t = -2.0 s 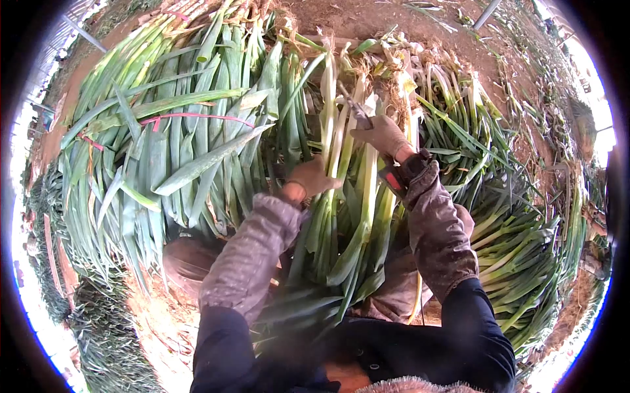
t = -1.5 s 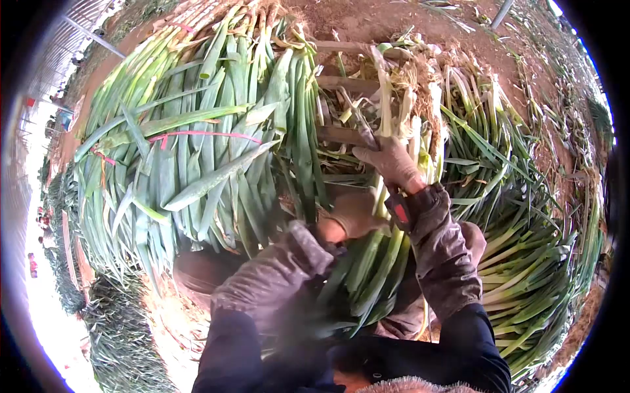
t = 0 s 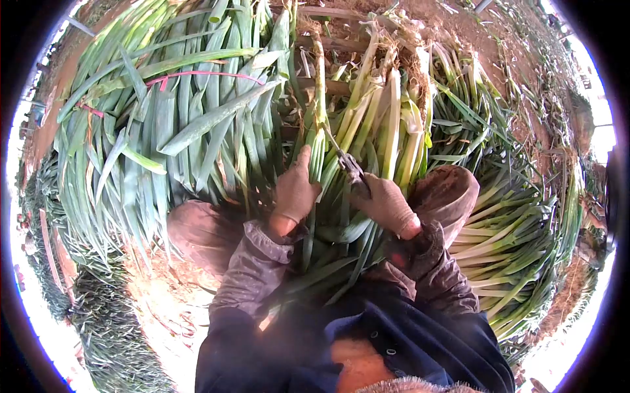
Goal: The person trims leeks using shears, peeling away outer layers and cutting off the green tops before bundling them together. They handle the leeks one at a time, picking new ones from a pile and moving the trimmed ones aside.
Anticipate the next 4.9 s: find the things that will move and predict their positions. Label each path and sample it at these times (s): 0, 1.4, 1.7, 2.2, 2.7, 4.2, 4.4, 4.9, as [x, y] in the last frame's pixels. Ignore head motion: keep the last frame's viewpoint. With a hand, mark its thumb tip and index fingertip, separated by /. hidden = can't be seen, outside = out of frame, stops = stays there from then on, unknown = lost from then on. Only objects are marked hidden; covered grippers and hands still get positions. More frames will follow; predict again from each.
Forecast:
metal trimming tool with narrow tip: [348, 164] [329, 66] [359, 61] [356, 106] [372, 145] [338, 166] [337, 162] [328, 114]
yellow-green leek: [317, 128] [321, 119] [344, 116] [337, 102] stops
thick leek with roots: [280, 44] [280, 44] [280, 44] [285, 37] [312, 102] [310, 119] stops
left hand: [317, 184]/[305, 147] [313, 187]/[307, 151] [337, 191]/[336, 169] [284, 42]/[279, 28] [311, 153]/[298, 120] [312, 172]/[310, 162] [314, 174]/[311, 165] [313, 175]/[304, 156]
right hand: [351, 197]/[365, 188] [325, 81]/[341, 81] [353, 79]/[365, 87] [356, 120]/[367, 124] [373, 174]/[379, 159] [335, 197]/[353, 188] [335, 194]/[350, 183] [321, 137]/[341, 135]

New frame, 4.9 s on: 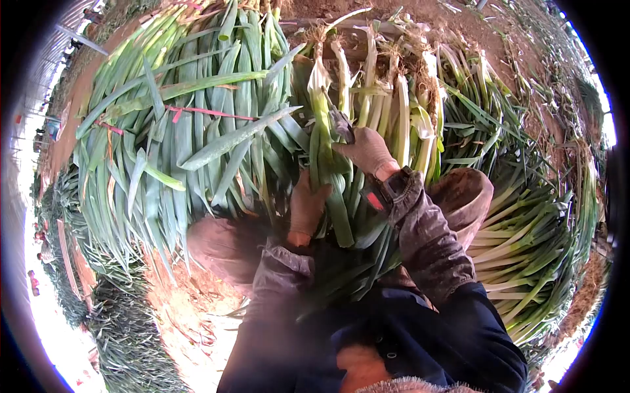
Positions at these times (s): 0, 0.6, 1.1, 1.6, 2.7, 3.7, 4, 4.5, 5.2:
metal trimming tool with narrow tip: [341, 125] [329, 79] [346, 97] [406, 165] [396, 260] [398, 258] [398, 258] [398, 258] hidden
thick leek with roots: [323, 128] [321, 120] [326, 129] [365, 124] [359, 126] hidden hidden hidden hidden
loose bunch of peeled leeks: [394, 138] [394, 138] [394, 138] [394, 138] [394, 138] [381, 144] [373, 114] [498, 61] [451, 102]
thin leek stalk: [340, 20] [340, 20] [340, 20] [340, 20] [340, 20] [340, 20] [340, 20] [340, 20] [326, 39]
left hand: [329, 185]/[319, 168] [330, 186]/[312, 157] [332, 187]/[325, 171] [370, 212]/[366, 191] [366, 170]/[344, 152] [360, 173]/[368, 166] [424, 127]/[410, 107] [517, 64]/[493, 49] [318, 55]/[313, 46]
right hand: [335, 148]/[354, 145] [321, 96]/[337, 96] [343, 117]/[360, 119] [405, 195]/[415, 196] [409, 304]/[414, 260] [416, 173]/[405, 163] [464, 123]/[460, 96] [557, 65]/[561, 60] [451, 204]/[445, 205]

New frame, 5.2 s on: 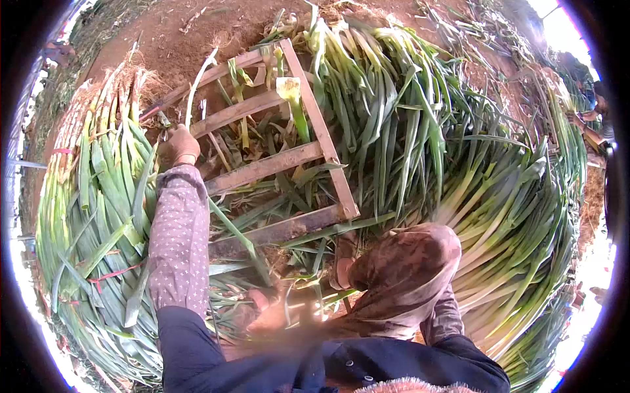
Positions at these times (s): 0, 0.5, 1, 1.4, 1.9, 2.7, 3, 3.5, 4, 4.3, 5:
thin leek stalk: [189, 113] [261, 181] [290, 274] [273, 303] [273, 303] [245, 229] [254, 185] [233, 248] [195, 263] [227, 222] [240, 221]
left hand: [188, 137]/[180, 130] [273, 243]/[271, 240] [320, 329]/[272, 309] [390, 361]/[391, 345] [279, 336]/[276, 326] [258, 268]/[240, 252] [250, 232]/[243, 226] [246, 289]/[242, 274] [215, 298]/[210, 285] [241, 246]/[229, 232] [230, 364]/[232, 349]
right hand: [393, 238]/[388, 236] [399, 268]/[389, 268] [412, 256]/[393, 260] [457, 260]/[439, 267] [441, 272]/[434, 273] [353, 261]/[352, 254] [358, 262]/[353, 254] [347, 250]/[346, 242] [450, 284]/[448, 280] [537, 386]/[548, 362] [281, 366]/[260, 341]

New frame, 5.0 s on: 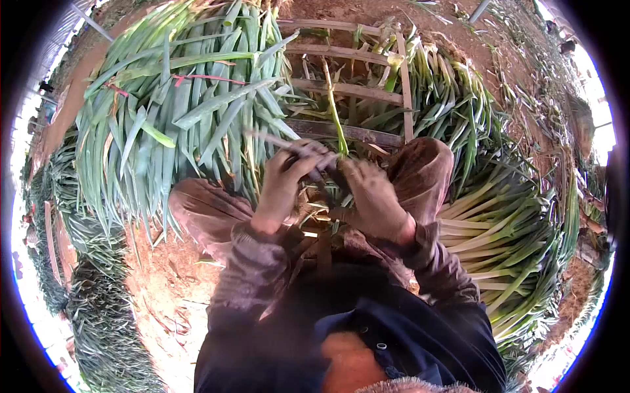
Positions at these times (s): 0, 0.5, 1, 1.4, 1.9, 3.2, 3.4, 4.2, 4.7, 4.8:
metal trimming tool with narrow tip: [310, 154] [392, 142] [412, 139] [364, 171] [351, 149] [406, 113] [299, 150] [262, 141] [319, 140] [325, 146]
thin leek stalk: [335, 113] [335, 113] [336, 99] [327, 108] [328, 110] hidden hidden hidden hidden hidden
red tying string: [207, 78] [207, 78] [207, 78] [207, 78] [207, 78] [207, 78] [207, 78] [192, 124] [192, 113] [192, 113]
left hand: [316, 157]/[320, 151] [342, 144]/[363, 135] [358, 143]/[341, 131] [334, 148]/[325, 140] [336, 160]/[330, 153] [328, 97]/[321, 78] [222, 106]/[217, 89] [236, 128]/[228, 138] [234, 186]/[223, 161] [223, 221]/[207, 206]
right hand: [335, 210]/[346, 158] [385, 211]/[351, 173] [381, 186]/[392, 152] [357, 212]/[364, 186] [346, 183]/[354, 162] [387, 144]/[389, 131] [311, 200]/[306, 167] [289, 187]/[286, 166] [325, 163]/[326, 145] [331, 166]/[336, 150]

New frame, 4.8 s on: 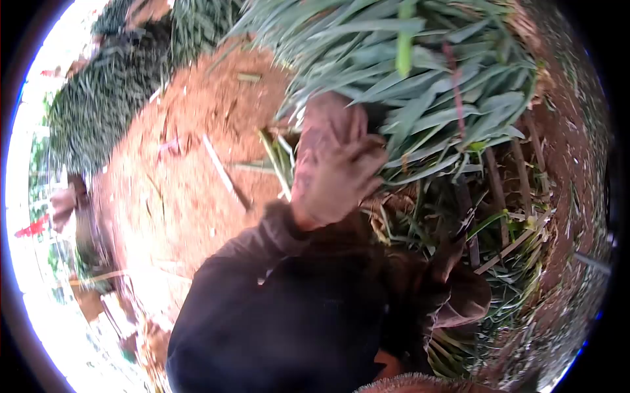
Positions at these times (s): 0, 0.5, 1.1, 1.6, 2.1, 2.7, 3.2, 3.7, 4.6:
metal trimming tool with narrow tip: [465, 224] [470, 230] hidden hidden hidden [469, 237] stops
long flat knife: [220, 169] [220, 169] [211, 177] [171, 51] [478, 235] [460, 234] [503, 227] [557, 199] [441, 49]
red tying string: [456, 88] [456, 88] [456, 88] [456, 88] [456, 88] [464, 110] [416, 23] hidden hidden
left hand: [373, 181]/[383, 160] [251, 209]/[241, 211] [259, 189]/[257, 194] [277, 165]/[270, 158] [402, 134]/[403, 126] [463, 93]/[460, 88] [370, 4]/[367, 10] [36, 101]/[37, 101] [189, 121]/[188, 123]
right hand: [444, 230]/[456, 225] [452, 231]/[470, 232] [453, 235]/[467, 240] [278, 193]/[301, 146] [434, 273]/[434, 269] [420, 287]/[403, 291] [446, 286]/[432, 278] [469, 268]/[452, 261] [407, 135]/[382, 153]

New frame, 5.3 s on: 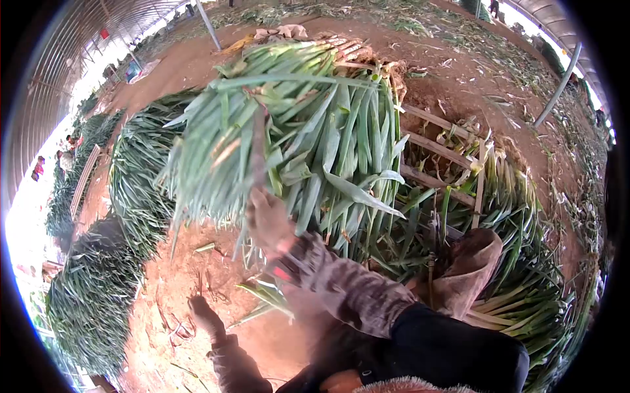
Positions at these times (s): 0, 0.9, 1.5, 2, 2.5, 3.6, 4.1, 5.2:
long flat knife: [259, 147] [437, 117] [349, 85] [344, 70] [342, 50] [312, 170] [227, 295] hidden
red tying string: hidden [186, 162] [232, 91] [235, 101] [233, 107] [160, 214] [155, 358] hidden
large bundle of leafy leeks: [236, 113] [307, 76] [264, 82] [260, 86] [264, 86] [251, 114] stops
left hand: [196, 297]/[201, 304] [179, 190]/[176, 176] [287, 109]/[289, 106] [285, 112]/[288, 109] [291, 116]/[289, 112] [220, 324]/[218, 323] [129, 363]/[122, 360] [259, 267]/[230, 245]
right hand: [253, 192]/[250, 202] [444, 197]/[427, 213] [350, 102]/[345, 113] [344, 92]/[338, 98] [336, 66]/[333, 71] [358, 258]/[353, 264] [288, 323]/[293, 320] [421, 206]/[428, 196]

